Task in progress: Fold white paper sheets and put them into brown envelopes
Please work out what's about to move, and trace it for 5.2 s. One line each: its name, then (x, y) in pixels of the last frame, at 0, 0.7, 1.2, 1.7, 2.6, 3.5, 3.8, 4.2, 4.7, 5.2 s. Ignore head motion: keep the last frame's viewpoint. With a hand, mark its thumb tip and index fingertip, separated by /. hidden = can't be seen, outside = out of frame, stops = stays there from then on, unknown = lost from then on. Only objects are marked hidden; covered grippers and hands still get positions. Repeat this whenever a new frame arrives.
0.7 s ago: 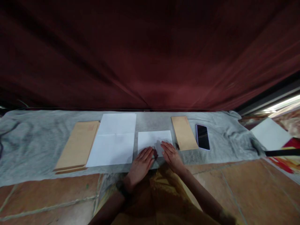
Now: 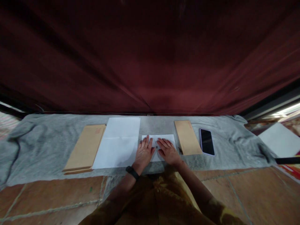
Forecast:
folded white paper sheet: (158, 147) (159, 147) (158, 147) (158, 146) (159, 147) (159, 144) (160, 141) (153, 138) (157, 143) (158, 147)
left hand: (154, 148)/(152, 139) (156, 148)/(156, 139) (155, 147)/(149, 136) (162, 154)/(162, 144) (160, 161)/(160, 150) (162, 158)/(161, 146) (157, 150)/(159, 141) (151, 142)/(148, 139) (151, 150)/(147, 151) (149, 159)/(139, 151)
right hand: (160, 152)/(156, 143) (160, 148)/(158, 139) (166, 147)/(166, 138) (168, 147)/(168, 138) (176, 159)/(176, 150) (174, 151)/(172, 151) (176, 151)/(170, 149) (172, 152)/(169, 147) (174, 150)/(173, 149) (175, 151)/(174, 147)

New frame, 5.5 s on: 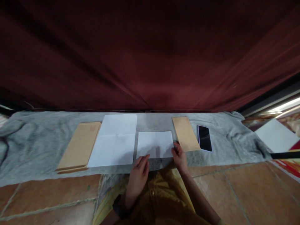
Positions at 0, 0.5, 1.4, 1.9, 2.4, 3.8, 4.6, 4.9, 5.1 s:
folded white paper sheet: (155, 144) (155, 144) (155, 144) (155, 144) (154, 143) (155, 143) (162, 136) (157, 142) (156, 141)
left hand: (148, 163)/(149, 154) (155, 154)/(159, 143) (155, 148)/(154, 138) (150, 145)/(146, 135) (151, 151)/(151, 141) (144, 160)/(150, 156) (145, 150)/(148, 145) (149, 152)/(147, 142) (145, 148)/(143, 138)
right hand: (172, 149)/(171, 144) (163, 154)/(160, 144) (164, 152)/(164, 142) unknown

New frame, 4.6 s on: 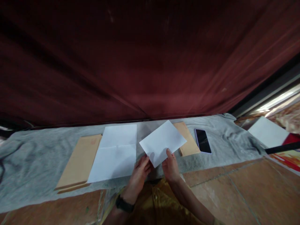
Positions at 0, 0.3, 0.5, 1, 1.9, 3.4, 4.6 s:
folded white paper sheet: (163, 142) (158, 149) (157, 148) (157, 147) (157, 147) (162, 137) (157, 151)
left hand: (147, 158)/(150, 153) (151, 159)/(148, 150) (147, 156)/(144, 146) (144, 154)/(141, 142) (158, 146)/(158, 138) (152, 136)/(149, 138) (147, 159)/(146, 159)

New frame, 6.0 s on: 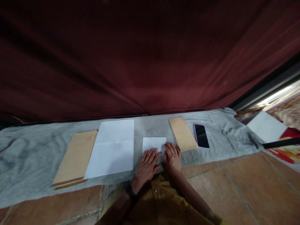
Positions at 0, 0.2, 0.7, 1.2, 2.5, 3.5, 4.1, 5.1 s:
left hand: (158, 166)/(161, 154) (159, 168)/(161, 155) (159, 168)/(161, 155) (161, 172)/(160, 155) (159, 169)/(161, 155) (157, 172)/(161, 156) (152, 167)/(161, 156) (151, 161)/(154, 149)
right hand: (167, 153)/(164, 146) (166, 153)/(164, 146) (164, 153)/(163, 145) (163, 153)/(163, 145) (163, 153)/(163, 144) (164, 154)/(163, 145) (164, 155)/(163, 146) (158, 152)/(154, 144)

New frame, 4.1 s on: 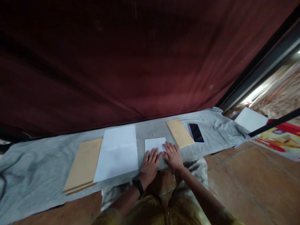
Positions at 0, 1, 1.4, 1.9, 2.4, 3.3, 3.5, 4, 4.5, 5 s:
folded white paper sheet: (156, 146) (156, 146) (156, 146) (156, 146) (156, 146) (156, 145) (156, 137) (159, 143) stops
left hand: (156, 166)/(163, 154) (154, 159)/(156, 148) (157, 152)/(154, 143) (152, 152)/(149, 142) (155, 153)/(153, 144) (154, 155)/(157, 150) (150, 150)/(148, 139) (155, 152)/(152, 145) (150, 151)/(148, 142) (154, 156)/(154, 148)
right hand: (165, 153)/(163, 146) (159, 151)/(155, 144) (158, 152)/(155, 144) (163, 149)/(164, 140) (161, 150)/(159, 142) (160, 153)/(155, 147) (162, 143)/(158, 142) (163, 148)/(159, 148) (162, 155)/(157, 150) (159, 153)/(156, 147)

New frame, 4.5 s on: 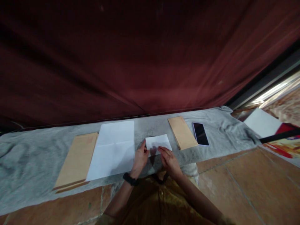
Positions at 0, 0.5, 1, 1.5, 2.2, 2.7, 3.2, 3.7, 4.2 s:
folded white paper sheet: (158, 144) (157, 145) (157, 145) (157, 145) (157, 145) (157, 147) (155, 147) (156, 143) (161, 138)
left hand: (148, 151)/(147, 140) (153, 157)/(153, 148) (157, 167)/(154, 154) (155, 150)/(151, 141) (152, 145)/(152, 137) (151, 146)/(150, 139) (149, 148)/(147, 149) (153, 150)/(151, 150) (152, 148)/(151, 148)
right hand: (161, 156)/(157, 151) (159, 154)/(156, 147) (163, 152)/(161, 143) (164, 152)/(163, 143) (165, 152)/(164, 143) (166, 152)/(165, 143) (167, 151)/(168, 141) (163, 147)/(158, 149) (169, 143)/(165, 144)

